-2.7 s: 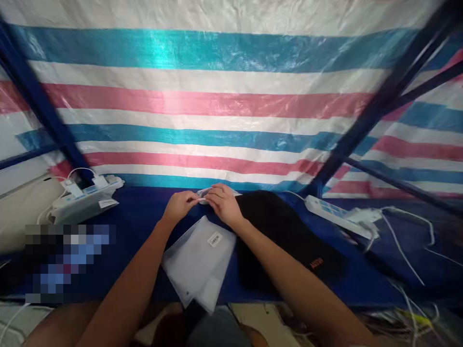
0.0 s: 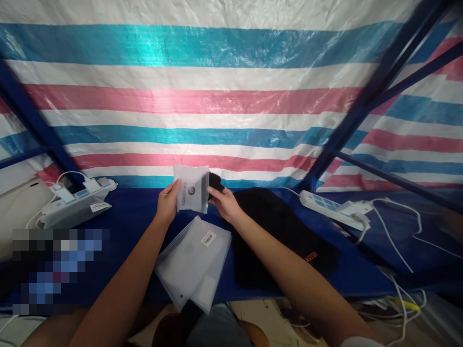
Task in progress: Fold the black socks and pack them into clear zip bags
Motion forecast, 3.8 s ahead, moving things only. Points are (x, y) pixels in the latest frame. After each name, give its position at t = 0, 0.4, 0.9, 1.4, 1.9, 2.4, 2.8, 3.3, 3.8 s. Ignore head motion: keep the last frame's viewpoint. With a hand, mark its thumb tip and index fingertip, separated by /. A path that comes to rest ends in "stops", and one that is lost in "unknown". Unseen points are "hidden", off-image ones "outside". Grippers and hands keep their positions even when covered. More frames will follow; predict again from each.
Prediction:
clear zip bag with barcode label: (191, 188) (170, 184) (184, 192) (191, 190) (187, 188) (190, 190) (190, 188) (183, 194) (192, 242)
black sock: (213, 183) (225, 186) (204, 208) (206, 200) (205, 200) (203, 205) (202, 204) (207, 193) (211, 190)
left hand: (181, 182)/(183, 182) (155, 183)/(160, 185) (174, 187)/(173, 186) unknown
right hand: (210, 189)/(208, 185) (220, 186)/(225, 178) (208, 212)/(195, 204) (211, 206)/(199, 195) (211, 207)/(198, 191) (209, 210)/(196, 197) (209, 210)/(195, 196) (211, 201)/(202, 184) (212, 198)/(209, 180)

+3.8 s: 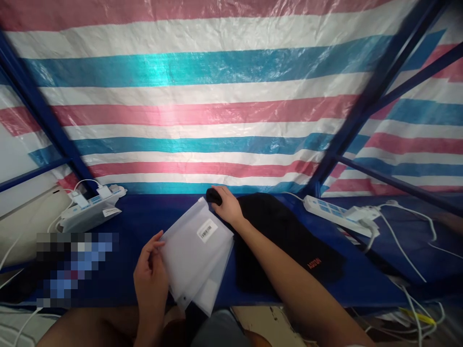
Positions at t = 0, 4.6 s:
clear zip bag with barcode label: (195, 246) (190, 262)
black smartphone: (38, 268) (26, 282)
left hand: (158, 248)/(162, 242) (26, 288)/(20, 290)

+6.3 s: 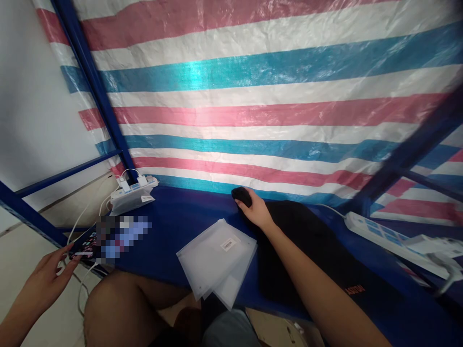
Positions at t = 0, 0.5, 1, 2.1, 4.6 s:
black sock: (241, 196) (241, 196) (241, 195) (230, 240) (312, 222)
right hand: (239, 201)/(241, 188) (238, 201)/(240, 188) (238, 200)/(241, 187) (266, 227)/(250, 225) (330, 216)/(323, 204)

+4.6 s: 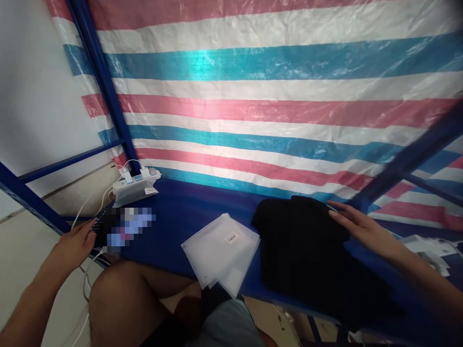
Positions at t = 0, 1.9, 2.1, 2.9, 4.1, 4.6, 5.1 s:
black sock: (315, 220) hidden hidden (298, 228) hidden hidden hidden
black smartphone: hidden hidden (147, 244) (139, 249) (146, 247) (86, 232) (93, 231)

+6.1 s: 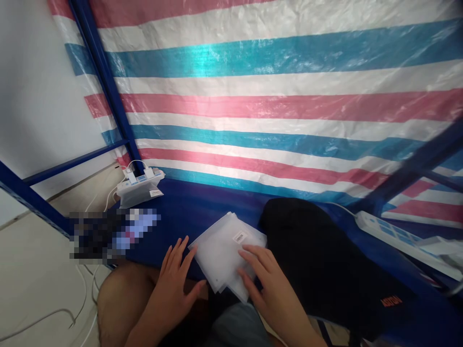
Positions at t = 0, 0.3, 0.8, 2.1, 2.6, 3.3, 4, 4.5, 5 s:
clear zip bag packed with a dark sock: (139, 194) (139, 194) (139, 194) (139, 194) (139, 194) (139, 194) (147, 192) (166, 189) (167, 192)
left hand: (197, 276)/(197, 246) (206, 279)/(212, 256) (209, 284)/(220, 262) (216, 280)/(218, 251) (215, 289)/(218, 258) (208, 292)/(214, 261) (150, 195)/(143, 185) (169, 196)/(166, 182) (211, 234)/(211, 228)
right hand: (241, 276)/(235, 253) (240, 274)/(238, 249) (238, 263)/(237, 243) (240, 237)/(245, 223) (239, 241)/(238, 225) (237, 241)/(236, 229) (238, 241)/(238, 228) (237, 241)/(237, 228) (241, 238)/(245, 225)

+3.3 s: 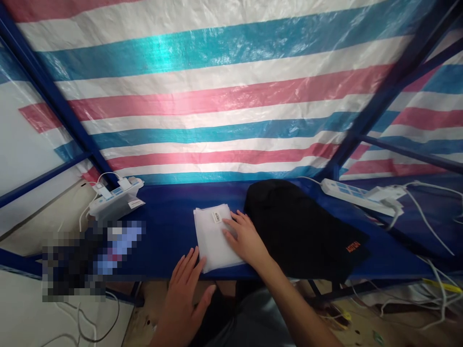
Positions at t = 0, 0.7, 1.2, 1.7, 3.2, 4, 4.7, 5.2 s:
clear zip bag with barcode label: (217, 237) (217, 238) (217, 238) (220, 236) (211, 254) stops
clear zip bag packed with a dark sock: (117, 207) (125, 205) (147, 197) (146, 200) (146, 201) (189, 173) (203, 191) (212, 187)
left hand: (206, 287)/(207, 257) (130, 207)/(120, 199) (152, 204)/(146, 189) (201, 232)/(200, 225) (145, 191)/(143, 193) (183, 176)/(187, 175) (198, 199)/(200, 198) (204, 202)/(206, 202)
right hand: (227, 231)/(224, 220) (227, 231)/(225, 219) (227, 231)/(225, 219) (230, 228)/(231, 214) (219, 246)/(212, 232) (214, 185)/(213, 166) (212, 199)/(205, 194) (209, 203)/(204, 202)

